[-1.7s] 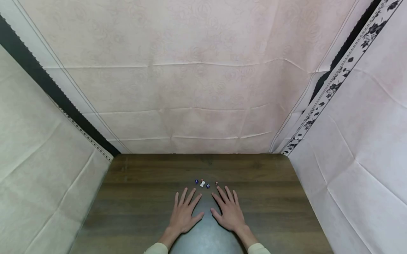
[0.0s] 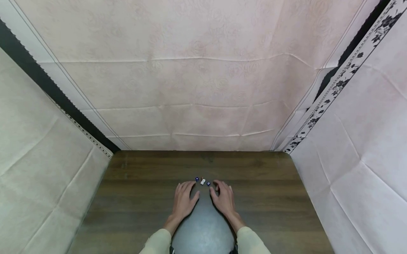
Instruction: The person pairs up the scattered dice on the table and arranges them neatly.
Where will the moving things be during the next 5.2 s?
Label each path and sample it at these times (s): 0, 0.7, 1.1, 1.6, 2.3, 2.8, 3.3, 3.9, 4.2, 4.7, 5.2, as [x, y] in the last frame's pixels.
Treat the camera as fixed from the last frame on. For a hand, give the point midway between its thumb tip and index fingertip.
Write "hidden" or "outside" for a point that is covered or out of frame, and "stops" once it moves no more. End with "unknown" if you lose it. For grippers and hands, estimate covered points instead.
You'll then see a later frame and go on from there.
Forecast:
blue die: [209, 183] [209, 183] [208, 183] [209, 183] [211, 184] [213, 189] [210, 199] [208, 205] stops
right hand: [210, 185] [207, 184] [207, 184] [207, 184] [209, 185] [210, 190] [209, 201] [206, 206] stops

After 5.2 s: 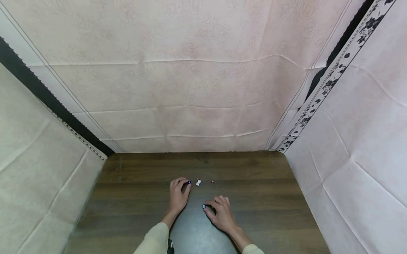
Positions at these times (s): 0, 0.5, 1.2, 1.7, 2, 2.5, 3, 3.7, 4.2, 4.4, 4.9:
blue die: [189, 182] [189, 193] [199, 206] stops
left hand: [189, 183] [189, 194] [198, 207] stops
right hand: [202, 207] [202, 207] [203, 207] [203, 208] [203, 207] [203, 207] [202, 208] [211, 194] [213, 185] [212, 183] [210, 183]

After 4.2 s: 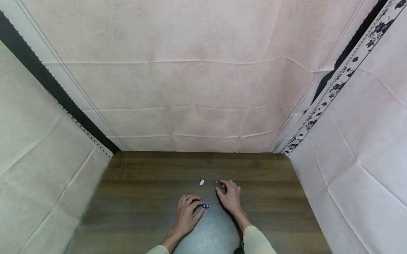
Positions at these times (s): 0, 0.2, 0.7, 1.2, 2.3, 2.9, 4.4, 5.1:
small red die: [216, 182] [216, 182] [216, 183] [216, 182] [212, 190] [210, 193] [209, 195] [207, 198]
right hand: [216, 185] [216, 183] [214, 183] [214, 183] [210, 191] [208, 194] [207, 196] [205, 198]

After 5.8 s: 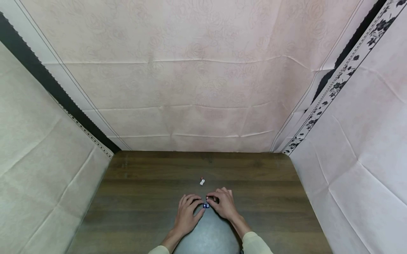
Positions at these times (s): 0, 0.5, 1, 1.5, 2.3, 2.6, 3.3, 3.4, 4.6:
small red die: [202, 179] [202, 179] [202, 179] [202, 179] [202, 179] [202, 179] [202, 178] [202, 178] [197, 192]
left hand: [203, 206] [199, 205] [193, 194] [192, 188] [197, 178] [197, 176] [201, 178] [201, 179] [196, 192]

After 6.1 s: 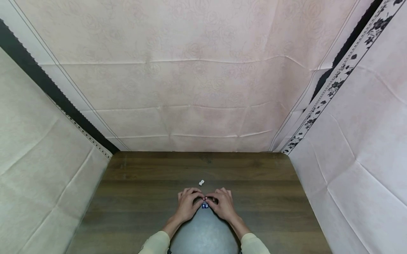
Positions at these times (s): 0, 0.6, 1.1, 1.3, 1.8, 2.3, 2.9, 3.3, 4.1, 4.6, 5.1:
right hand: [204, 198] [204, 198] [204, 198] [204, 198] [204, 199] [210, 196] [208, 187] [204, 183] [200, 182] [200, 183] [203, 186]

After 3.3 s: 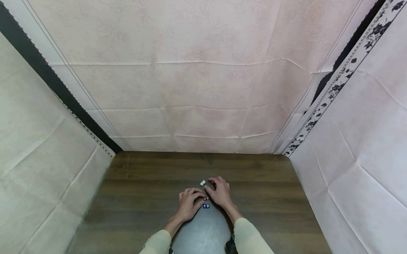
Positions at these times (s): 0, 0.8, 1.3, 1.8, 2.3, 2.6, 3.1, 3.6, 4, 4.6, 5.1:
white die: [203, 182] [204, 182] [204, 182] [207, 184] [207, 190] stops
left hand: [204, 199] [204, 200] [204, 200] [204, 199] [204, 200] [204, 199] [202, 199] [196, 189] [198, 185] stops
right hand: [205, 183] [202, 182] [202, 183] [205, 186] [206, 191] stops

